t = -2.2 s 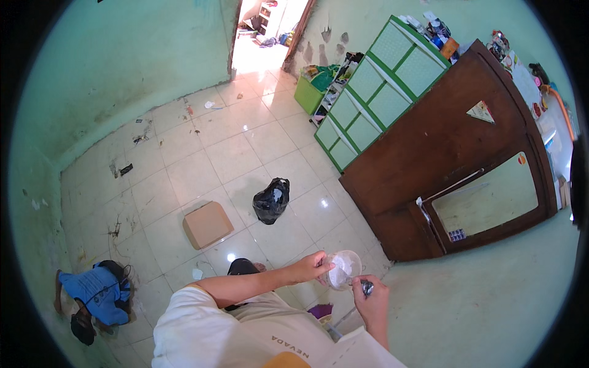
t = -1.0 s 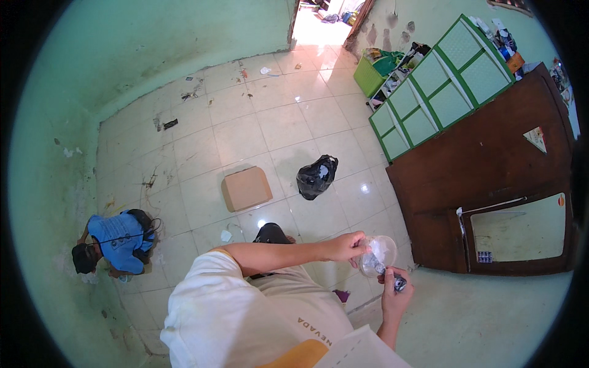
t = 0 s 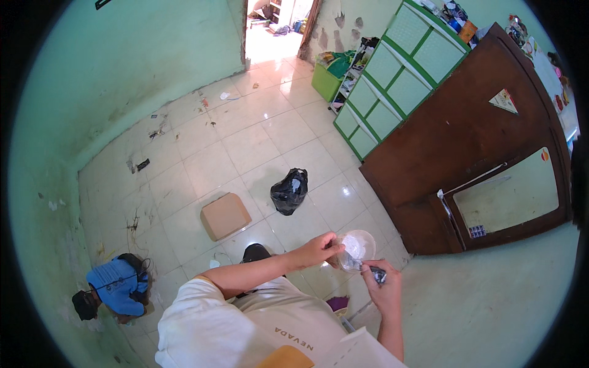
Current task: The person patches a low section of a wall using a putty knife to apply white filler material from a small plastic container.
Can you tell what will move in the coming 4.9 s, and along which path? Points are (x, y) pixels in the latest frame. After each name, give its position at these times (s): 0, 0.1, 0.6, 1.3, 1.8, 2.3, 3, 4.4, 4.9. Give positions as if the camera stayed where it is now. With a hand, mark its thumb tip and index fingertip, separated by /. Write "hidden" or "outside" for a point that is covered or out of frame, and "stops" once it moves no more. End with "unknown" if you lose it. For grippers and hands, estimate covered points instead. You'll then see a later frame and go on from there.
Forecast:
clear plastic container of white filler: (354, 251) (355, 251) (365, 241) (365, 214) (365, 216) (358, 216) (347, 212) (341, 216) (333, 210)
putty knife with black handle: (365, 268) (374, 267) (375, 251) (382, 223) (368, 227) (367, 235) (374, 224) (354, 218) (345, 223)
left hand: (344, 247)/(340, 250) (344, 246)/(340, 250) (352, 236)/(346, 239) (351, 206)/(344, 209) (349, 206)/(345, 209) (344, 207)/(339, 209) (335, 209)/(331, 210) (327, 210)/(324, 215) (321, 205)/(319, 210)
right hand: (367, 266)/(370, 264) (374, 266)/(377, 264) (376, 251)/(378, 248) (381, 231)/(386, 224) (368, 237)/(368, 225) (369, 247)/(371, 237) (375, 223)/(378, 223) (353, 218)/(357, 217) (348, 221)/(351, 220)

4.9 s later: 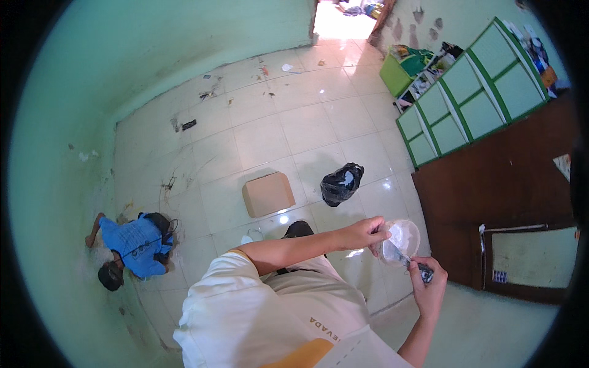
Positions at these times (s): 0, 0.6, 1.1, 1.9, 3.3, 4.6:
clear plastic container of white filler: (399, 242) (392, 234) (392, 238) (394, 246) (407, 246) (410, 257)
putty knife with black handle: (410, 263) (400, 254) (412, 251) (409, 260) (422, 264) (422, 279)
left hand: (390, 234)/(384, 236) (383, 226)/(376, 229) (382, 229)/(376, 233) (384, 240)/(376, 239) (400, 240)/(393, 238) (401, 254)/(396, 249)
right hand: (414, 263)/(416, 261) (409, 254)/(411, 251) (417, 253)/(419, 250) (412, 265)/(416, 259) (424, 262)/(426, 262) (425, 274)/(423, 276)

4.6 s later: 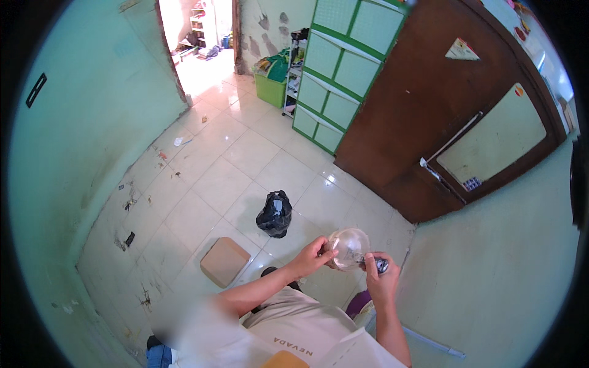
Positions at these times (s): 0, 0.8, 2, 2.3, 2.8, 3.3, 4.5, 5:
clear plastic container of white filler: (348, 249) (399, 304) (389, 338) (383, 332) (382, 326) (369, 319) (366, 311) (361, 312)
putty knife with black handle: (369, 262) (409, 324) (399, 352) (390, 345) (381, 342) (369, 332) (356, 358) (363, 362)
left hand: (336, 253)/(330, 251) (389, 299)/(384, 296) (386, 333)/(384, 330) (380, 326)/(379, 323) (379, 321)/(377, 317) (366, 313)/(366, 311) (368, 305)/(368, 303) (365, 307)/(365, 302)
right hand: (368, 257)/(369, 258) (410, 325)/(412, 323) (398, 355)/(399, 353) (388, 348)/(389, 347) (382, 345)/(380, 345) (368, 337)/(369, 337) (353, 362)/(354, 363) (362, 362)/(360, 365)

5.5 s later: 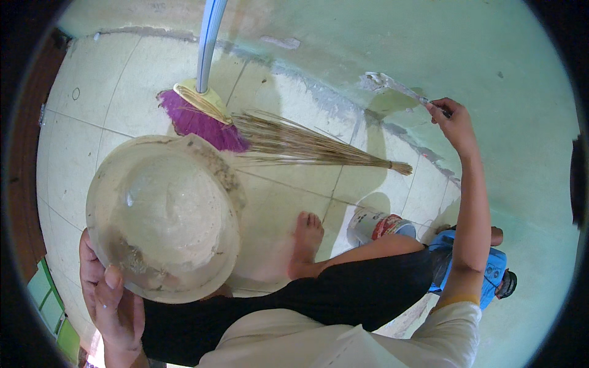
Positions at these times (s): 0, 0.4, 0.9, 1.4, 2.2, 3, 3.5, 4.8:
clear plastic container of white filler: (165, 218) (171, 226) (175, 224) (175, 224) (223, 147) (242, 161) (243, 153) (238, 156)
putty knife with black handle: (415, 96) (397, 101) (418, 101) (411, 101) (414, 112) (277, 170) (295, 158) (398, 107)
left hand: (107, 269)/(109, 224) (117, 278)/(116, 222) (120, 273)/(120, 226) (121, 273)/(121, 238) (186, 162)/(183, 162) (209, 181)/(201, 175) (214, 174)/(207, 168) (205, 173)/(198, 169)
right hand: (428, 106)/(430, 108) (415, 113)/(414, 104) (434, 115)/(430, 105) (428, 116)/(424, 104) (435, 134)/(434, 121) (304, 183)/(303, 166) (316, 168)/(312, 153) (412, 120)/(407, 120)

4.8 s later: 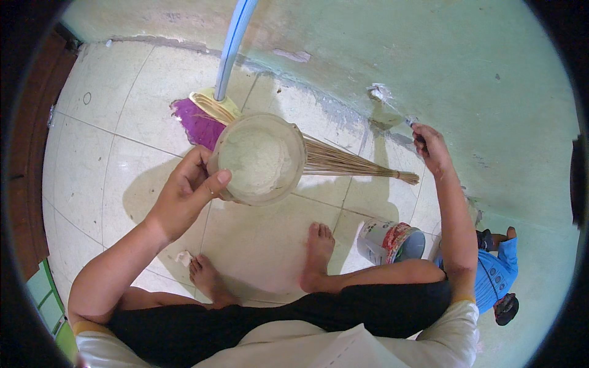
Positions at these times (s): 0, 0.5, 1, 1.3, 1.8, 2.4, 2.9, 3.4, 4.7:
clear plastic container of white filler: (260, 159) (259, 164) (258, 168) (257, 167) (255, 168) (259, 171) (250, 157) (257, 166) (256, 160)
putty knife with black handle: (404, 117) (422, 103) (403, 102) (414, 101) (421, 97) (405, 109) (393, 123) (294, 178) (320, 169)
right hand: (418, 129)/(414, 129) (442, 105)/(438, 110) (421, 101)/(418, 108) (432, 102)/(428, 108) (442, 97)/(439, 104) (427, 110)/(420, 113) (427, 138)/(420, 125) (328, 198)/(315, 178) (351, 182)/(341, 167)

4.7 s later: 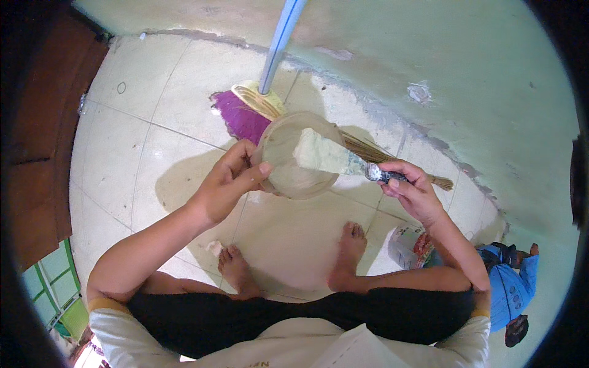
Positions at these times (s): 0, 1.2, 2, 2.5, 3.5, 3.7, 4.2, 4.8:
clear plastic container of white filler: (300, 155) (295, 160) (292, 164) (293, 165) (295, 169) (291, 164) (296, 165) (291, 168)
putty knife with black handle: (362, 167) (445, 111) (454, 105) (455, 102) (451, 102) (456, 108) (465, 121) (435, 114)
left hand: (267, 165)/(263, 166) (263, 169)/(258, 169) (259, 176)/(254, 172) (259, 177)/(255, 173) (260, 179)/(255, 175) (256, 174)/(253, 171) (260, 173)/(256, 170) (256, 179)/(250, 176)
right hand: (391, 183)/(381, 168) (466, 117)/(461, 119) (468, 106)/(464, 111) (473, 104)/(468, 108) (465, 104)/(462, 109) (472, 109)/(469, 115) (481, 134)/(474, 131) (453, 123)/(447, 123)

